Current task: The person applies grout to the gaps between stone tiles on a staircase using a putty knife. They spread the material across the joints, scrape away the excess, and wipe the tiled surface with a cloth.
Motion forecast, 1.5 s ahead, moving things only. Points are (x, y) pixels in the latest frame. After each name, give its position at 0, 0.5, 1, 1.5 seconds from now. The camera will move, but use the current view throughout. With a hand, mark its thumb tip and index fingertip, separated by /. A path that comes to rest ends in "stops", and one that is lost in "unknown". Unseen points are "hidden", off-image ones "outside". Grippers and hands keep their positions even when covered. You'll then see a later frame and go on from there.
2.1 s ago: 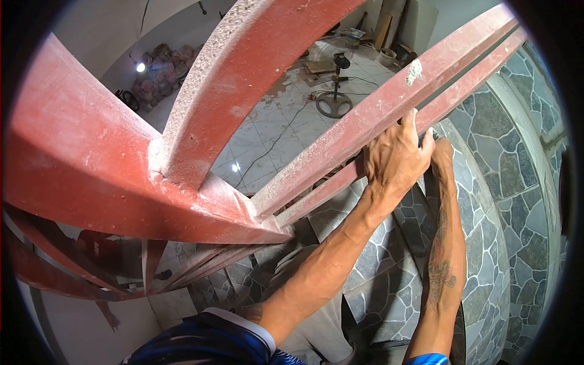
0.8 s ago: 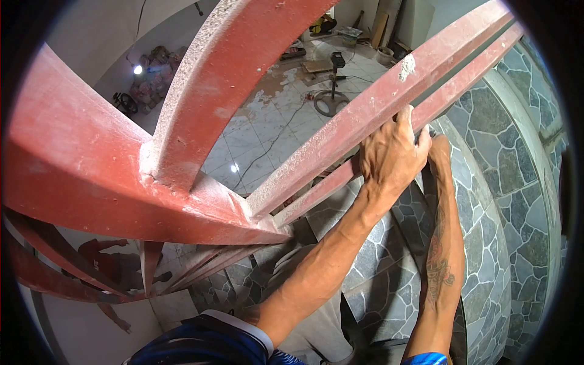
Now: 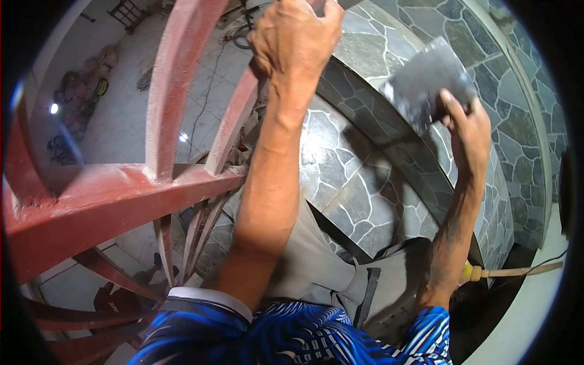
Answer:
metal putty knife with black grip: (429, 85) (424, 163) (425, 168) (429, 176)
right hand: (442, 90)/(444, 90) (429, 182)/(434, 171) (424, 184)/(430, 179) (430, 182)/(434, 174)

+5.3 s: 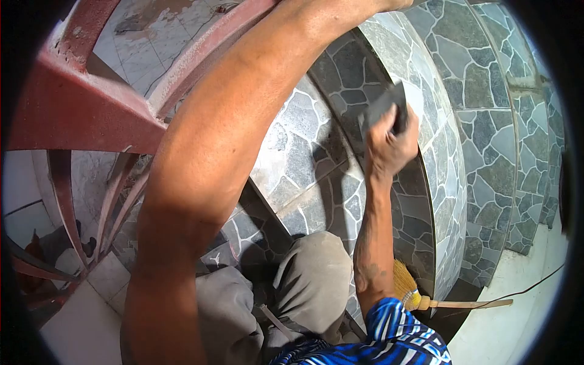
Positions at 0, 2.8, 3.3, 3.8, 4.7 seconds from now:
metal putty knife with black grip: hidden (349, 39) hidden hidden (413, 165)

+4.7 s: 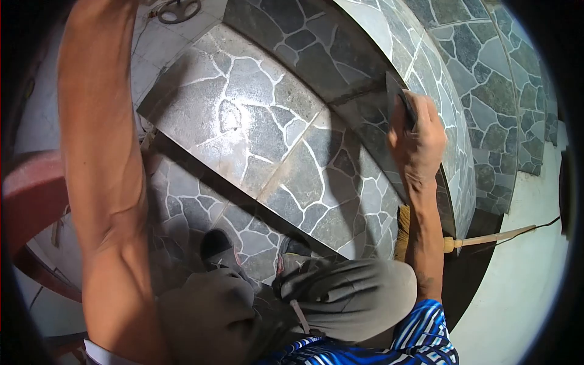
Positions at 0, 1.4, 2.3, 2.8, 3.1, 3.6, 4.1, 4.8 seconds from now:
metal putty knife with black grip: (398, 99) (399, 106) (336, 112) (322, 99) (332, 95) (395, 101) (391, 111) (396, 120)
right hand: (403, 108)/(406, 100) (388, 114)/(393, 105) (349, 118)/(349, 115) (341, 110)/(339, 105) (337, 110)/(336, 105) (391, 112)/(395, 101) (397, 117)/(402, 113) (402, 126)/(408, 120)

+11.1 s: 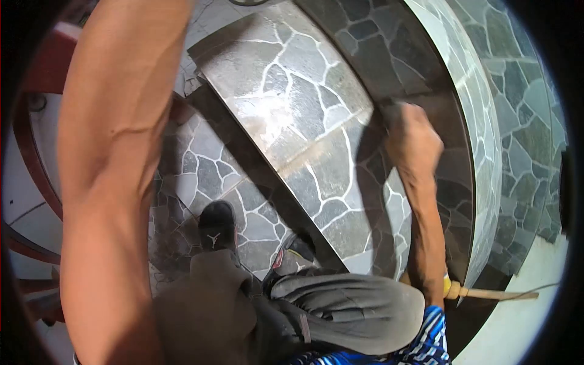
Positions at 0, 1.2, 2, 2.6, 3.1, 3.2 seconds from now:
metal putty knife with black grip: (392, 112) (394, 117) (380, 108) (437, 111) (457, 129) (440, 120)
left hand: outside (307, 207)/(280, 148) (305, 191)/(280, 133) (326, 143)/(302, 84) (346, 117)/(321, 57) (349, 117)/(326, 56)
right hand: (411, 113)/(411, 108) (403, 120)/(405, 120) (396, 118)/(397, 115) (427, 116)/(432, 103) (451, 128)/(458, 122) (441, 126)/(446, 121)

